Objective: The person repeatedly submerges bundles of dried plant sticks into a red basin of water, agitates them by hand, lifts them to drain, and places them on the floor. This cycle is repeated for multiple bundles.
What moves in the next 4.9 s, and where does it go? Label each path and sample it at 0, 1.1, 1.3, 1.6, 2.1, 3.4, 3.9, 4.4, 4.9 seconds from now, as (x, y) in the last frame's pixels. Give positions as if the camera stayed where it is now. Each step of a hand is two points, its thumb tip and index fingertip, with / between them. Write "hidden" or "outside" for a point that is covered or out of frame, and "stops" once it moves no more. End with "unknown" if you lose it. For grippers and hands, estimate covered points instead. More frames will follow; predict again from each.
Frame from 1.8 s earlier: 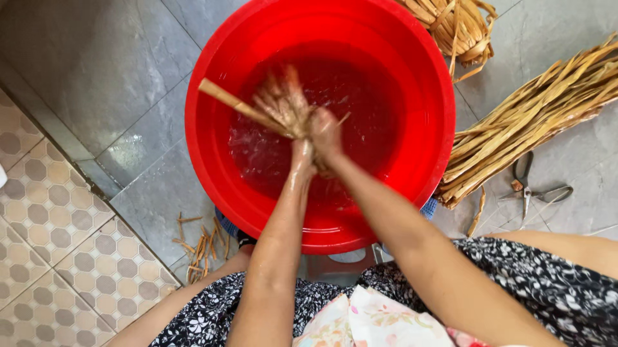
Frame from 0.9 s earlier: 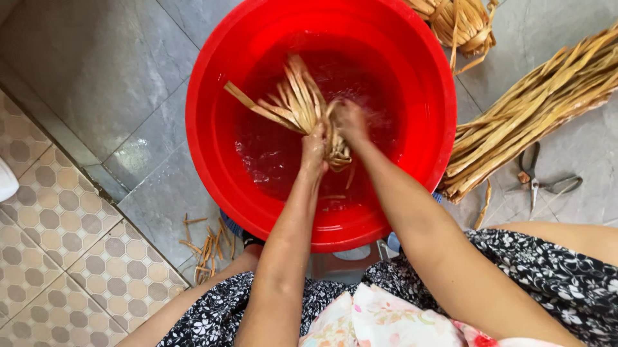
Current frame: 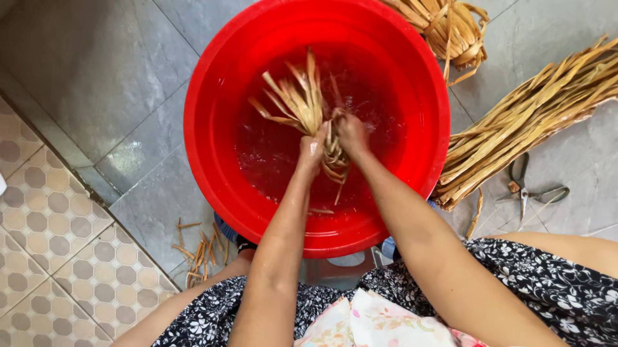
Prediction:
small bunch of dried plant stalks: (317, 125) (347, 139) (345, 170) (336, 146) (330, 112) (368, 127) (377, 125) (381, 76) (310, 124)
left hand: (323, 127)/(327, 138) (361, 155)/(357, 149) (349, 165)/(349, 168) (323, 116)/(337, 118) (354, 116)/(347, 89) (323, 108)/(321, 103) (315, 95)/(316, 76) (373, 117)/(334, 50) (331, 159)/(327, 118)
right hand: (341, 116)/(337, 123) (336, 106)/(345, 93) (342, 138)/(345, 138) (341, 109)/(336, 104) (340, 68)/outside (357, 104)/(359, 45) (360, 103)/(359, 64) (367, 76)/(365, 57) (362, 128)/(361, 126)

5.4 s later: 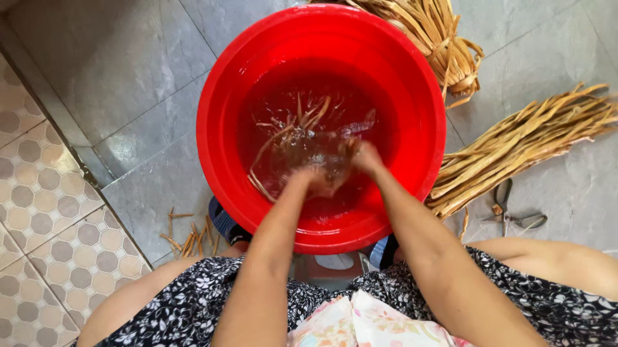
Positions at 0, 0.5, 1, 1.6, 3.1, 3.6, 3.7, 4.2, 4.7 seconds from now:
small bunch of dried plant stalks: (314, 147) (361, 46) (383, 48) (320, 122) hidden hidden hidden (532, 133) hidden
short piece of dried stalk: hidden (283, 207) (283, 207) (283, 207) hidden (351, 105) (362, 97) (362, 88) (220, 41)
left hand: (332, 185)/(328, 168) (342, 76)/(328, 67) (291, 108)/(259, 58) (320, 177)/(316, 146) (262, 176)/(269, 164) (334, 111)/(337, 113) (343, 107)/(343, 104) (344, 102)/(349, 95) (207, 53)/(213, 52)

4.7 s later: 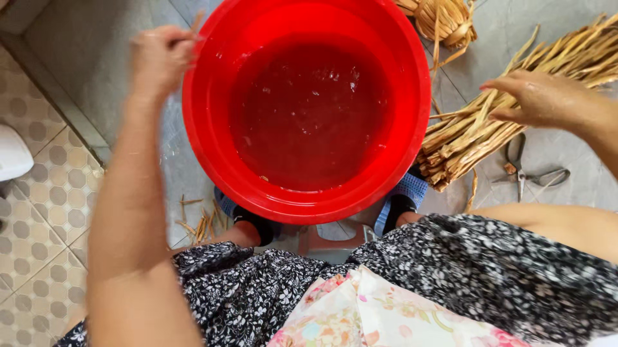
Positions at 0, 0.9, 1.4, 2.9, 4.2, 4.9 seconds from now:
red plastic basin: (306, 100) (314, 104) (296, 98) (261, 44) (191, 16) (262, 72)
tied bundle of dried plant stalks: (433, 12) (433, 12) (433, 12) (433, 12) (371, 10) (338, 58)
short piece of dried stalk: (195, 27) (83, 193) stops
left hand: (187, 42)/(194, 40) (256, 211)/(271, 186) (296, 226)/(304, 196) (224, 141)/(250, 92) (159, 9)/outside (247, 62)/(221, 23)
right hand: (492, 121)/(487, 88) (391, 183)/(372, 174) (377, 187)/(358, 183) outside (389, 104)/(413, 81) (447, 41)/(450, 2)

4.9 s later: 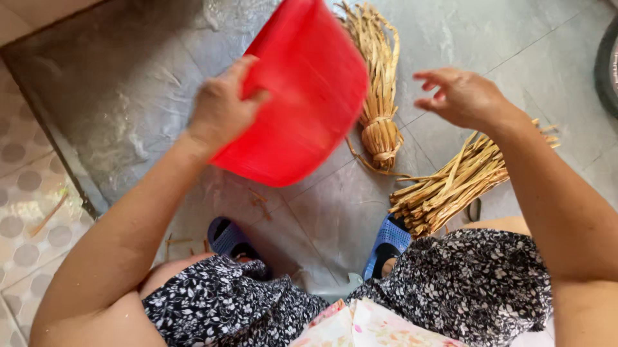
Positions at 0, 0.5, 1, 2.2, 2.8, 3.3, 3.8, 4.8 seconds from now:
red plastic basin: (292, 94) (290, 143) (254, 92) (177, 61) (13, 191) outside (107, 237) hidden
left hand: (269, 91)/(254, 59) (274, 240)/(288, 218) (209, 49)/(193, 57) outside (61, 200)/(50, 198) (88, 247)/(53, 243) (227, 92)/(216, 80) (361, 199)/(358, 192)
right hand: (420, 101)/(421, 76) (453, 103)/(455, 85) (430, 108)/(427, 89) (452, 104)/(450, 84) (468, 105)/(468, 91) (477, 156)/(476, 144) (479, 235)/(479, 221) (379, 260)/(381, 264)

